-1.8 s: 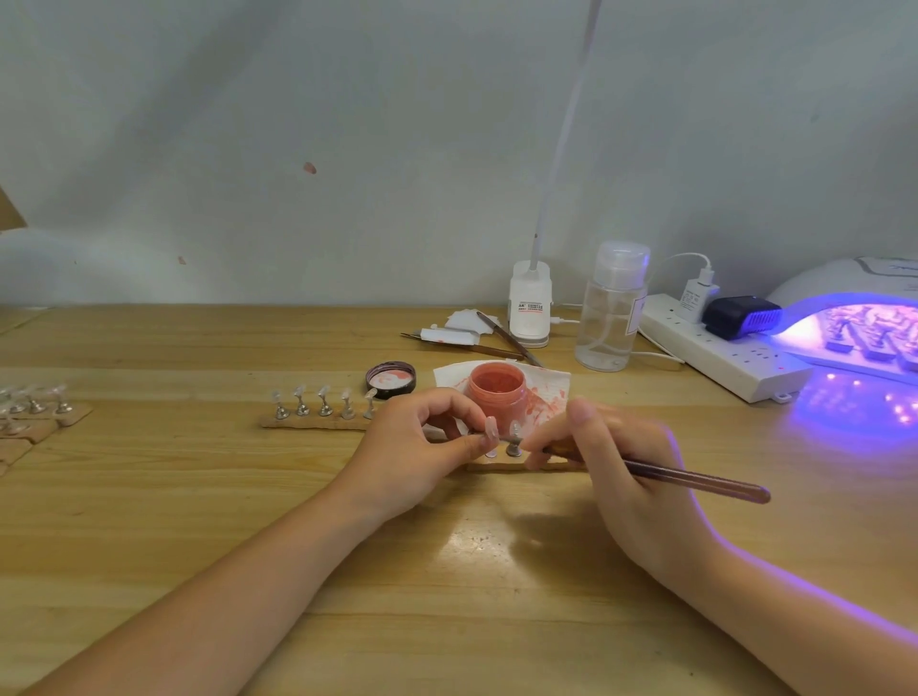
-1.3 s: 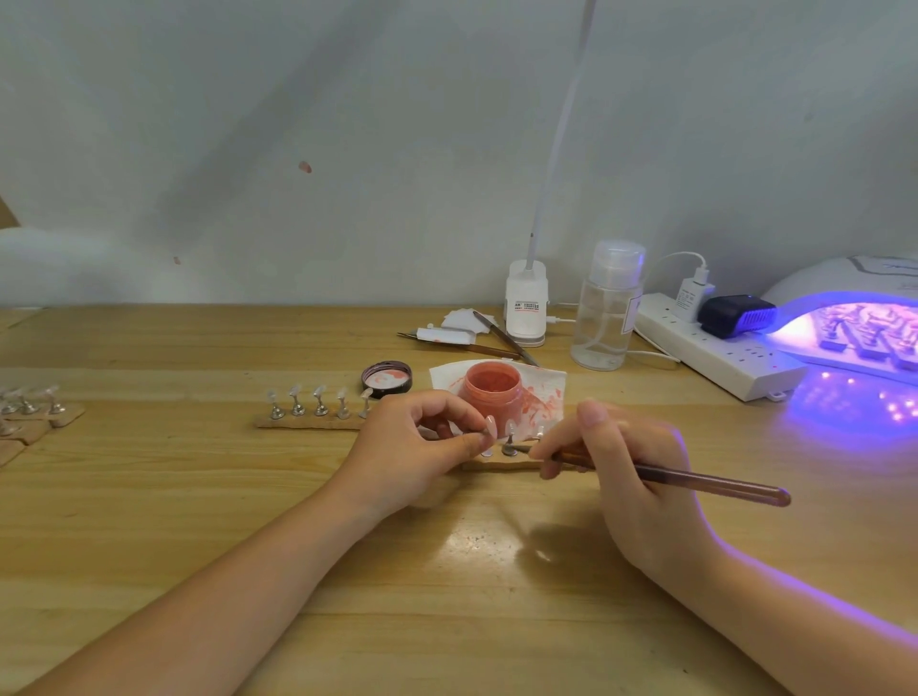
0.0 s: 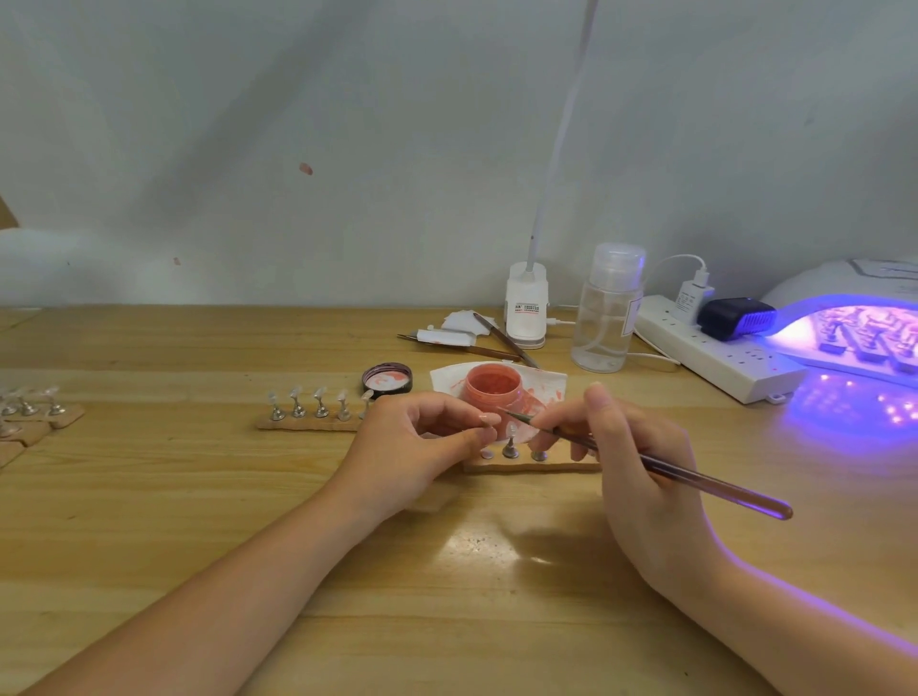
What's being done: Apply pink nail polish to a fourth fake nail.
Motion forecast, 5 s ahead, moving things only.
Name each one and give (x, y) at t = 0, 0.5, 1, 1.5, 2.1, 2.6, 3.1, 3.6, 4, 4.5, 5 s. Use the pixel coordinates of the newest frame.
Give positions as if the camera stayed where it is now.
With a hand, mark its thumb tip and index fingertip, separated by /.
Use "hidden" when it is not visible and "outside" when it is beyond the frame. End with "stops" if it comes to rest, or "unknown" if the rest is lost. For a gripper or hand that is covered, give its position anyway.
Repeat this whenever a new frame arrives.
brown-handled nail brush: (645, 462) (640, 468) (657, 465) (628, 465) (666, 472) (628, 446) (572, 447) (559, 451) (568, 456) (584, 456) (665, 364)
fake nail on metal stand: (489, 423) (496, 431) (493, 432) (494, 432) (488, 429) (471, 425) (489, 432) (486, 435) (483, 438) stops
fake nail on metal stand: (511, 445) (511, 445) (511, 445) (511, 445) (511, 445) (511, 445) (511, 445) (511, 445) (516, 440) (523, 432) (469, 394)
left hand: (496, 434)/(499, 421) (493, 440)/(505, 428) (495, 443)/(505, 429) (502, 440)/(507, 428) (492, 437)/(502, 429) (496, 437)/(481, 438) (512, 446)/(500, 437) (508, 449)/(497, 439) (507, 454)/(488, 432) (529, 454)/(515, 437) (468, 405)/(485, 400)
right hand: (580, 386)/(528, 436) (579, 400)/(526, 451) (596, 396)/(537, 449) (574, 394)/(519, 436) (598, 396)/(538, 454) (565, 381)/(533, 400) (506, 445)/(517, 409) (501, 448)/(513, 419) (508, 449)/(515, 420) (509, 440)/(529, 403) (613, 323)/(563, 323)

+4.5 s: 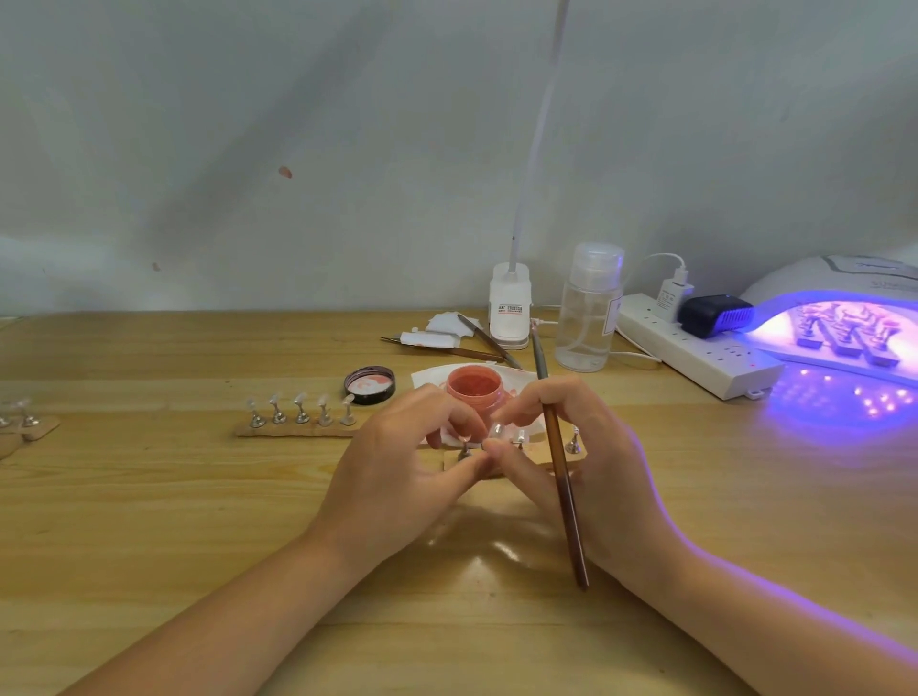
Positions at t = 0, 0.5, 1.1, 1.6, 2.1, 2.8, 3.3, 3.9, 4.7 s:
brown-handled nail brush: (558, 456) (637, 363) (502, 325) (555, 307) (588, 310) (612, 309) (593, 415) (578, 419) (609, 425)
fake nail on metal stand: (495, 435) (445, 396) (441, 393) (443, 393) (442, 392) (444, 390) (448, 392) stops
left hand: (506, 455)/(492, 439) (447, 407)/(462, 403) (444, 407)/(465, 390) (448, 406)/(460, 391) (446, 405)/(457, 394) (444, 404)/(458, 391) stops
right hand: (485, 442)/(503, 405) (585, 324)/(537, 324) (445, 336)/(491, 346) (506, 297)/(532, 314) (544, 300)/(566, 315) (567, 276)/(591, 308) (497, 362)/(498, 383) (538, 354)/(494, 394) (561, 354)/(509, 409)

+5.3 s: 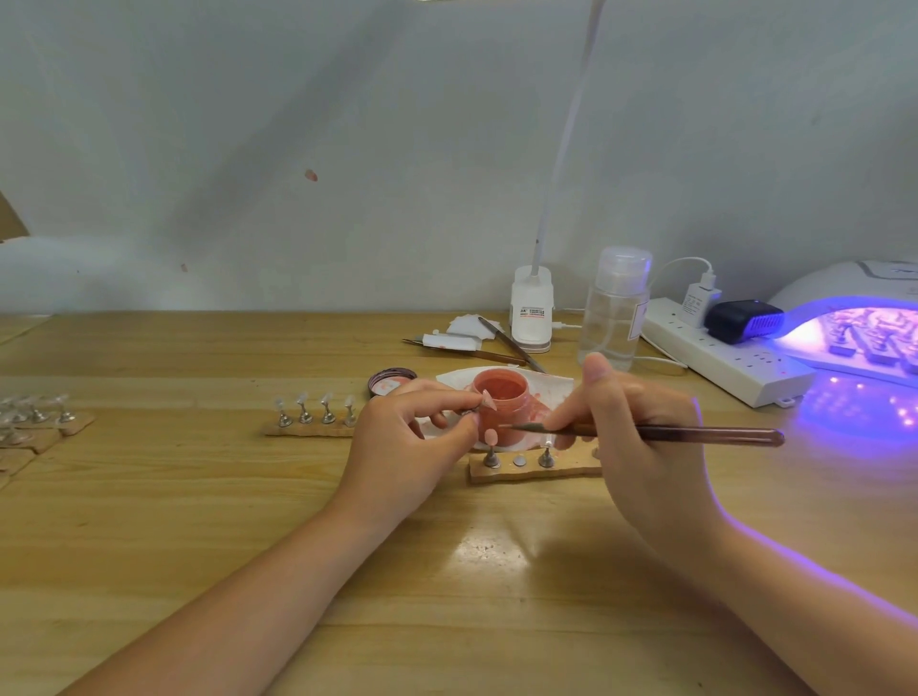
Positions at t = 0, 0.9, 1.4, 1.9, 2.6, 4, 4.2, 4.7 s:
brown-handled nail brush: (641, 432) (639, 431) (634, 447) (629, 446) (634, 448) (649, 430) (627, 431) (613, 424)
left hand: (475, 417)/(493, 398) (488, 411)/(479, 417) (486, 411)/(482, 415) (482, 413)/(479, 415) (481, 414)/(478, 416) (484, 408)/(485, 402) (481, 409)/(492, 396) (479, 409)/(490, 388)
right hand: (589, 357)/(538, 414) (599, 359)/(545, 403) (584, 369)/(530, 417) (569, 375)/(524, 427) (576, 373)/(529, 427) (601, 347)/(549, 418) (586, 357)/(536, 400) (572, 356)/(523, 400)

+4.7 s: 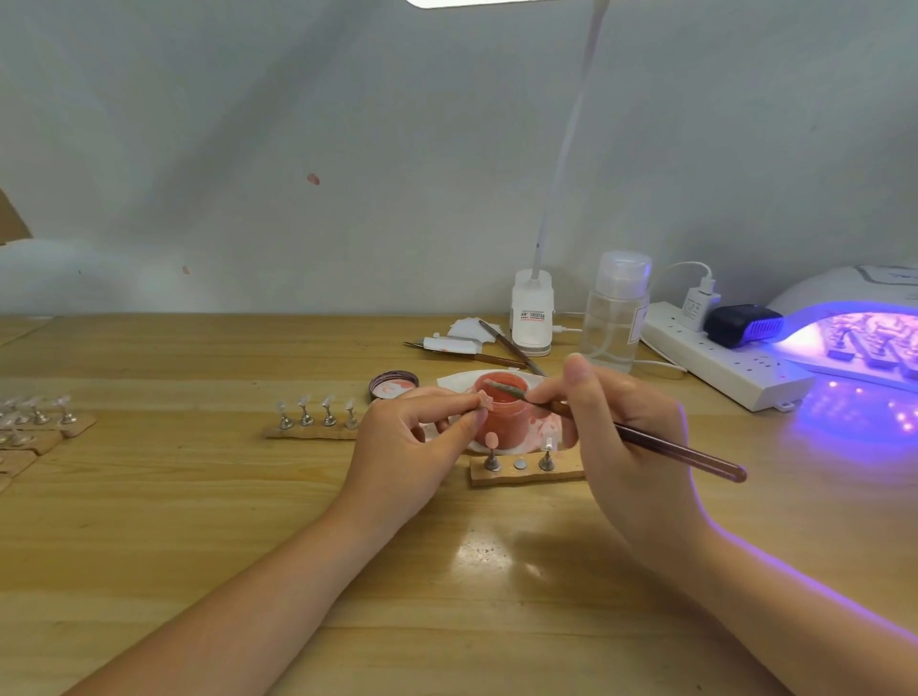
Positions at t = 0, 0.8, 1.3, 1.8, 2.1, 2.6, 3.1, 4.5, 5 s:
brown-handled nail brush: (614, 428) (622, 430) (628, 423) (631, 428) (626, 424) (652, 427) (634, 454) (635, 450) (613, 433)
left hand: (480, 412)/(491, 391) (481, 416)/(494, 396) (480, 416)/(495, 396) (485, 416)/(494, 388) (485, 418)/(494, 388) (495, 419)/(499, 407) (491, 418)/(492, 416) stops
right hand: (573, 360)/(524, 403) (565, 356)/(529, 424) (577, 348)/(537, 408) (587, 356)/(534, 415) (588, 348)/(533, 408) (609, 357)/(552, 419) (573, 378)/(529, 439) (581, 376)/(533, 433) (556, 368)/(524, 406)

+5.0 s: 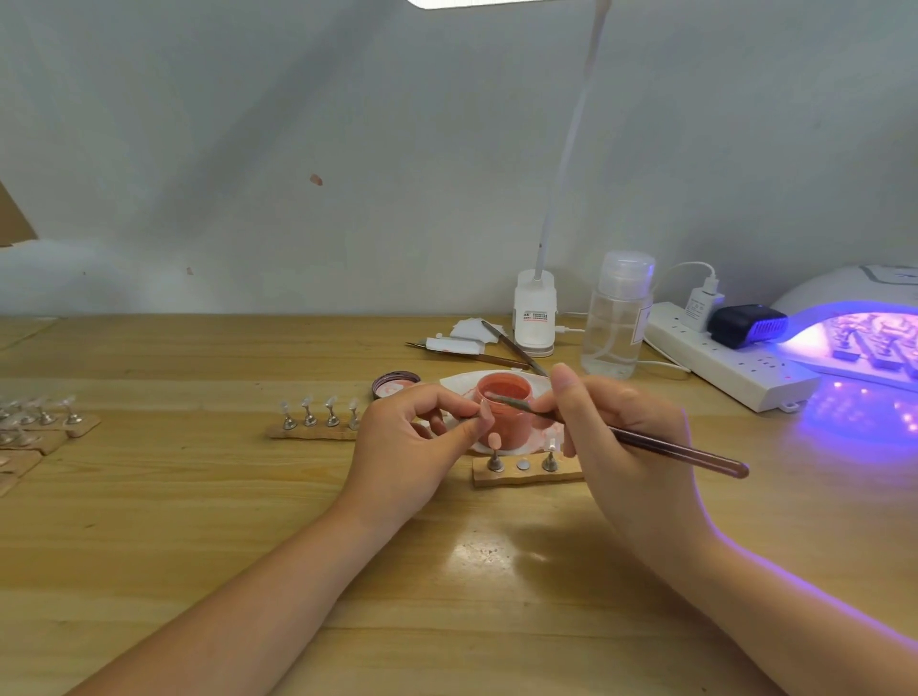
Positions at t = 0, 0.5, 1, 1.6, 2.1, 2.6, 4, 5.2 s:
brown-handled nail brush: (617, 433) (640, 436) (627, 443) (618, 440) (668, 421) (582, 431) (591, 444) (615, 425)
fake nail on metal stand: (485, 410) (482, 412) (481, 413) (482, 414) (475, 403) (497, 416) (524, 453) (523, 454)
fake nail on metal stand: (551, 456) (551, 456) (551, 456) (551, 456) (551, 456) (551, 456) (551, 456) (554, 417)
left hand: (492, 418)/(489, 418) (492, 416)/(488, 417) (491, 417)/(484, 418) (492, 417)/(486, 418) (492, 413)/(480, 402) (509, 426)/(513, 413) (476, 439)/(475, 432) (525, 475)/(488, 428)
right hand: (559, 368)/(527, 407) (583, 357)/(540, 420) (575, 370)/(529, 420) (568, 372)/(520, 419) (684, 337)/(560, 411) (501, 444)/(523, 375) (527, 456)/(539, 418) (546, 415)/(568, 378)

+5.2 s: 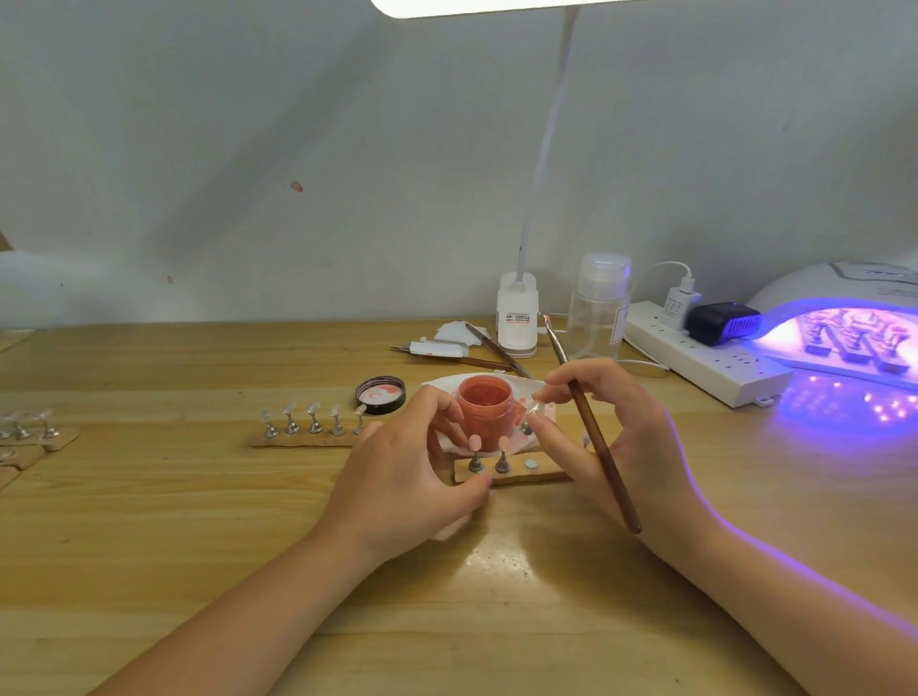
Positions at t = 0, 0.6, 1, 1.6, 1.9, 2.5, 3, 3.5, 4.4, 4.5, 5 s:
brown-handled nail brush: (591, 425) (559, 442) (592, 337) (530, 324) (568, 321) (613, 372) (616, 414) (617, 420) (617, 425) (610, 415) (621, 415)
fake nail on metal stand: (526, 419) (480, 429) (467, 410) stops
left hand: (505, 476)/(468, 430) (501, 436)/(487, 432) (470, 420)/(484, 401) (466, 415)/(475, 403) (466, 415)/(478, 403) stops
right hand: (525, 417)/(544, 379) (490, 423)/(512, 378) (544, 295)/(515, 341) (480, 303)/(511, 338) (526, 293)/(543, 329) (563, 332)/(534, 353) (574, 348)/(528, 398) (570, 348)/(530, 411) (562, 353)/(529, 416) (570, 349)/(527, 403) (583, 341)/(534, 410)

